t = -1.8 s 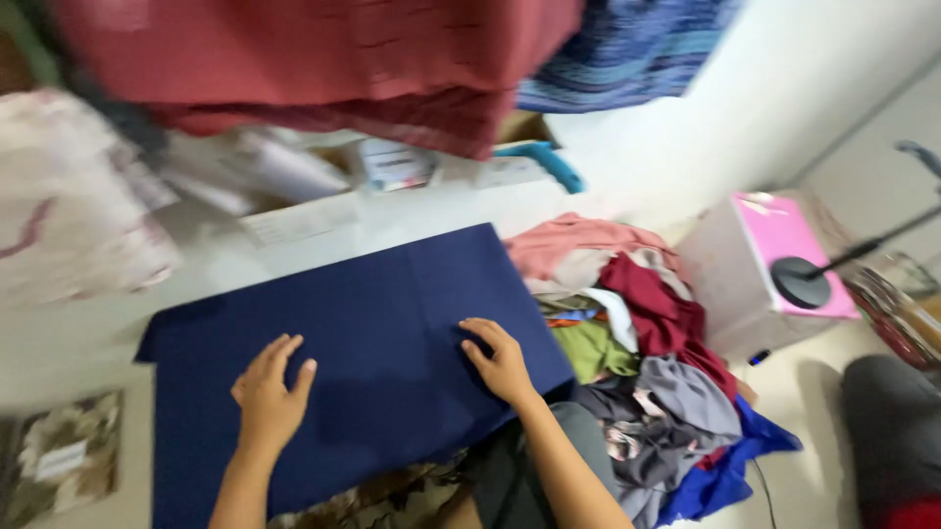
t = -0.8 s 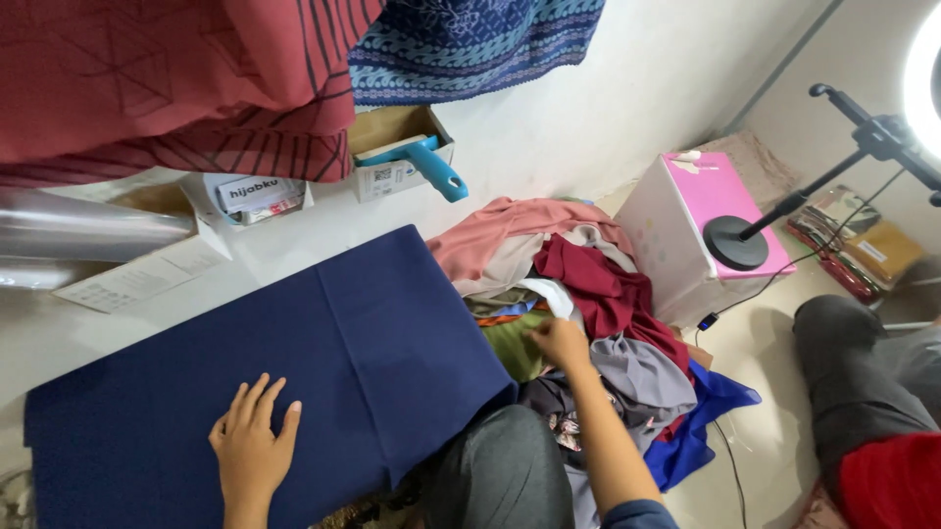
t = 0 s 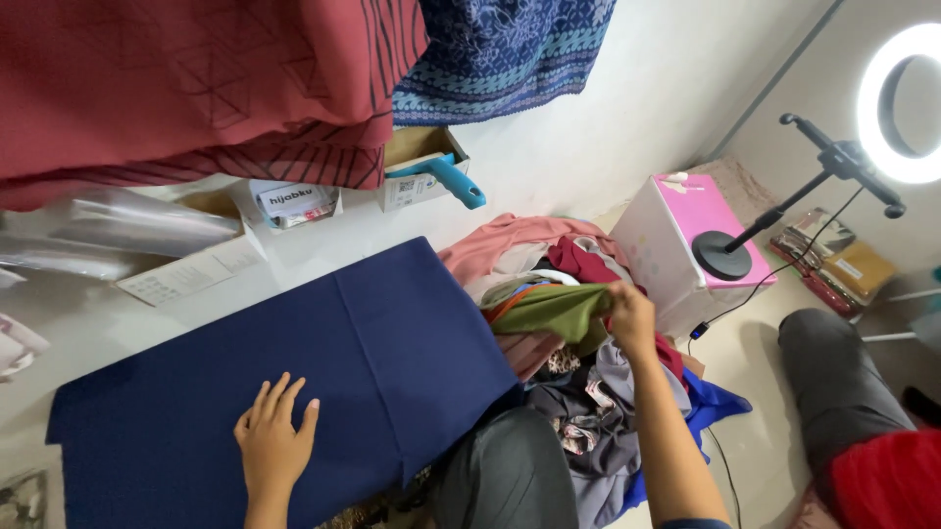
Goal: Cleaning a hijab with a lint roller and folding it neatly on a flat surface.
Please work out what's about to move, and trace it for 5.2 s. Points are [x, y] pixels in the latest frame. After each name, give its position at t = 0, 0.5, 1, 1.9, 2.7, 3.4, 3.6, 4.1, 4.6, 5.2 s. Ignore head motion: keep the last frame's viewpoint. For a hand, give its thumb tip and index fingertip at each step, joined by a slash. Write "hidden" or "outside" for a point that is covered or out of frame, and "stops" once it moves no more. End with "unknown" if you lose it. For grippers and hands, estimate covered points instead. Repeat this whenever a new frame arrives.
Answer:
olive green hijab: [559, 312] [779, 350] [561, 465] [316, 461] [283, 526] outside [337, 507] outside [314, 519] [299, 503]
left hand: [313, 406]/[299, 387] [312, 401]/[297, 381] [540, 400]/[527, 373] [75, 316]/[104, 298] [184, 374]/[204, 363] [178, 485]/[186, 417] [206, 446]/[209, 404] [224, 528]/[191, 501] outside/[166, 510] outside
right hand: [617, 294]/[608, 292] [930, 265]/[907, 263] [550, 348]/[530, 296] outside/[423, 468] outside [475, 391]/[469, 357] [472, 447]/[461, 416] [379, 468]/[370, 445] [398, 338]/[393, 338] [494, 320]/[494, 310]

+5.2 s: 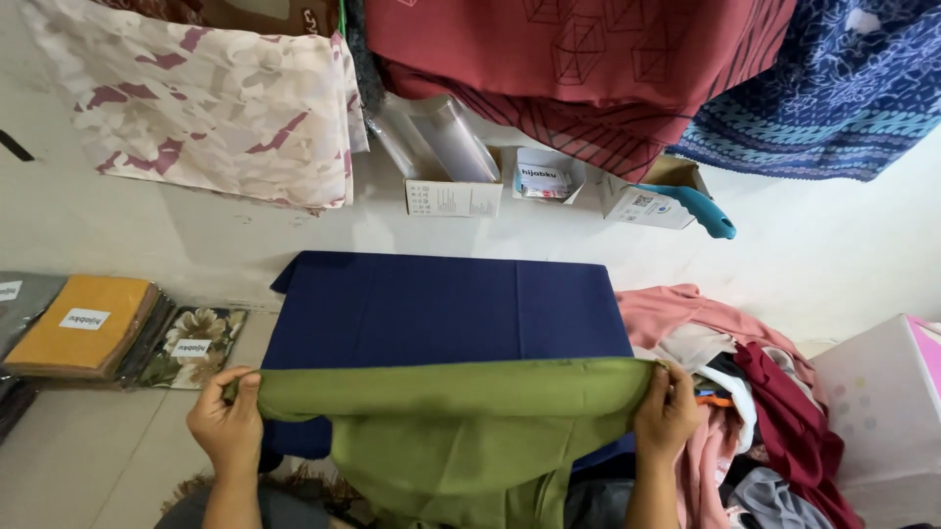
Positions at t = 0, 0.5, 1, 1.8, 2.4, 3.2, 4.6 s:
olive green hijab: [456, 426] [453, 492] outside [455, 365] [441, 364] [444, 378] [455, 386]
blue lint roller: [691, 200] [691, 200] [691, 200] [691, 200] [691, 200] [691, 200] [610, 317]
left hand: [261, 376]/[253, 372] [196, 386]/[201, 383] outside [299, 256]/[282, 258] [316, 266]/[300, 260] [361, 338]/[341, 304] [306, 373]/[288, 352]
right hand: [661, 373]/[663, 363] [703, 402]/[700, 396] outside [634, 274]/[637, 278] [587, 286]/[605, 282] [514, 346]/[529, 310] [626, 385]/[625, 362]

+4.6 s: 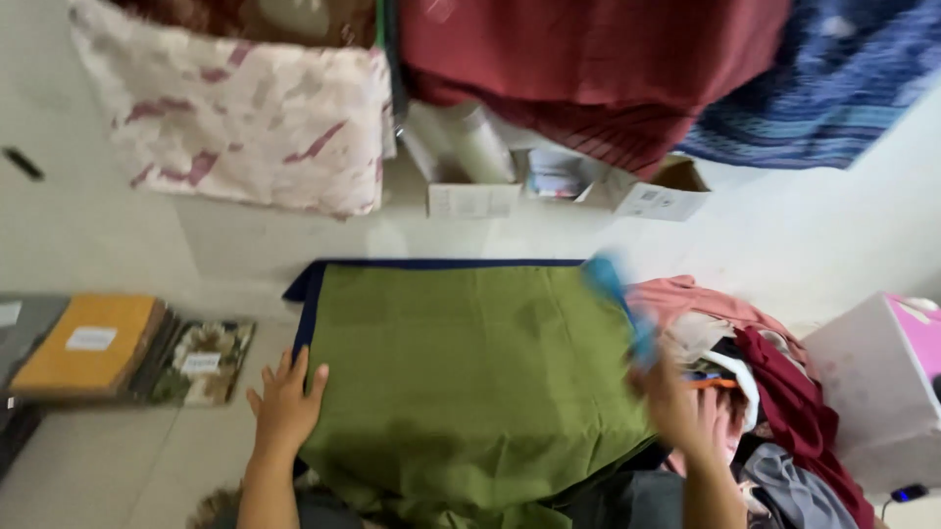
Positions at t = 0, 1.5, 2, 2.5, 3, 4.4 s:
blue lint roller: [620, 301] [407, 298] [455, 384] [472, 323] [491, 354] [614, 409]
left hand: [326, 371]/[305, 352] [368, 371]/[345, 341] [363, 382]/[339, 350] [361, 384]/[338, 352] [359, 383]/[336, 352] [356, 389]/[333, 359]
right hand: [638, 364]/[636, 343] [419, 330]/[428, 301] [474, 430]/[478, 389] [484, 363]/[495, 329] [505, 399]/[517, 363] [633, 454]/[645, 416]

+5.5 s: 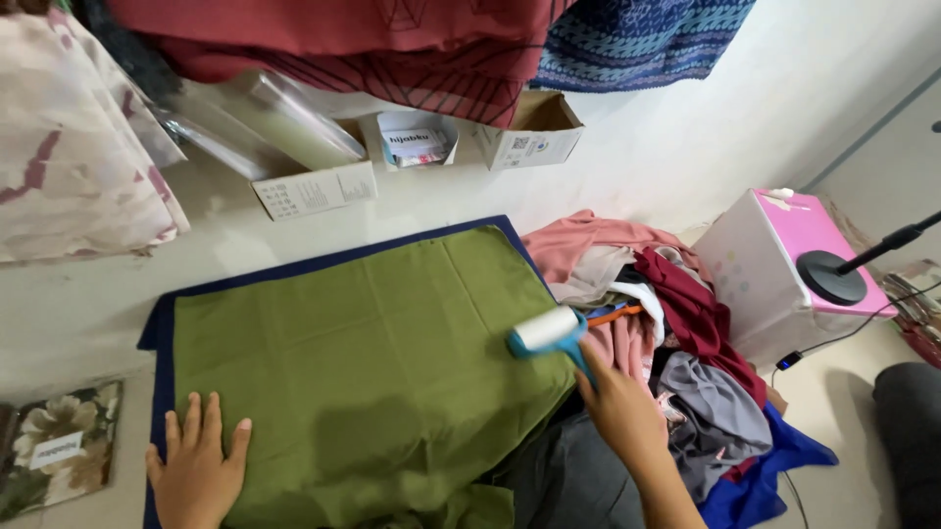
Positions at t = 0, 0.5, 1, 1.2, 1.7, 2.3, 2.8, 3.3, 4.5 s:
olive green hijab: [368, 382] [368, 382] [368, 382] [368, 382] [368, 382] [368, 382] [394, 448] [404, 443] [405, 437]
blue lint roller: [556, 339] [489, 233] [587, 363] [589, 272] [556, 104] [562, 133] stops
left hand: [246, 427]/[209, 401] [244, 425]/[205, 397] [246, 425]/[208, 400] [254, 416]/[216, 394] [258, 392]/[230, 375] [181, 452]/[177, 449] outside outside outside
right hand: [574, 372]/[579, 330] [505, 251]/[513, 229] [618, 405]/[617, 366] [632, 321]/[634, 284] [572, 120]/[583, 100] [610, 339]/[604, 350] [594, 378]/[589, 382] [575, 385]/[574, 376] [565, 398]/[569, 401]

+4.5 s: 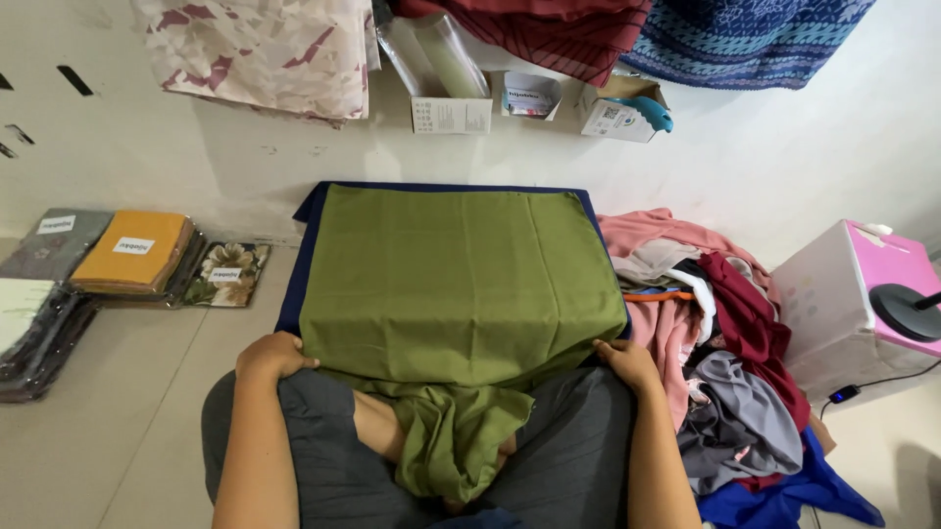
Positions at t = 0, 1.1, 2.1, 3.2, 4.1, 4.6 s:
olive green hijab: [459, 316] [458, 315] [455, 240] [447, 268] [443, 284] [447, 284]
left hand: [324, 365]/[298, 352] [278, 312]/[269, 314] [290, 142]/[281, 138] [312, 177]/[297, 169] [352, 323]/[338, 349] [337, 321]/[340, 330]
right hand: [596, 347]/[600, 354] [657, 316]/[654, 316] [645, 178]/[645, 174] [601, 206]/[618, 200] [546, 334]/[541, 339] [545, 333]/[545, 339]

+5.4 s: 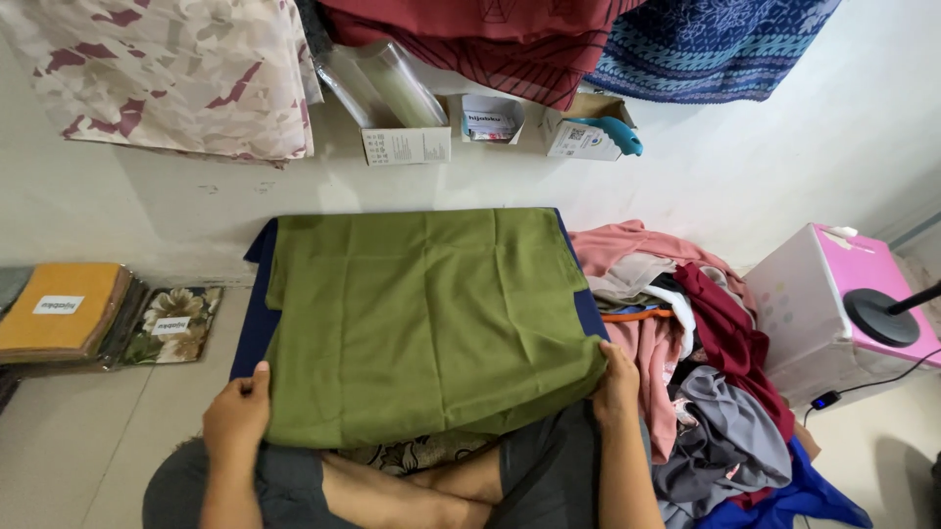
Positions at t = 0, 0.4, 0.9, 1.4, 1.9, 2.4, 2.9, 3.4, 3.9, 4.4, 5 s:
blue lint roller: [612, 129] [612, 129] [612, 129] [612, 129] [612, 129] [612, 129] [612, 129] [611, 109] [319, 304] [329, 309] [353, 246]
left hand: [264, 369]/[257, 393] [226, 346]/[229, 358] [238, 388]/[228, 401] [349, 306]/[343, 282] [327, 290]/[309, 273] [323, 275]/[313, 254] [297, 271]/[275, 244] [224, 291]/[219, 280] [229, 287]/[230, 277] [232, 282]/[235, 271] [314, 291]/[295, 276]
right hand: [608, 347]/[600, 345] [643, 325]/[636, 334] [611, 375]/[614, 385] [413, 326]/[411, 301] [503, 276]/[520, 252] [515, 252]/[522, 233] [647, 110]/[641, 115] [617, 161]/[626, 143] [351, 325]/[338, 301] [355, 333]/[346, 312] [372, 271]/[369, 249]

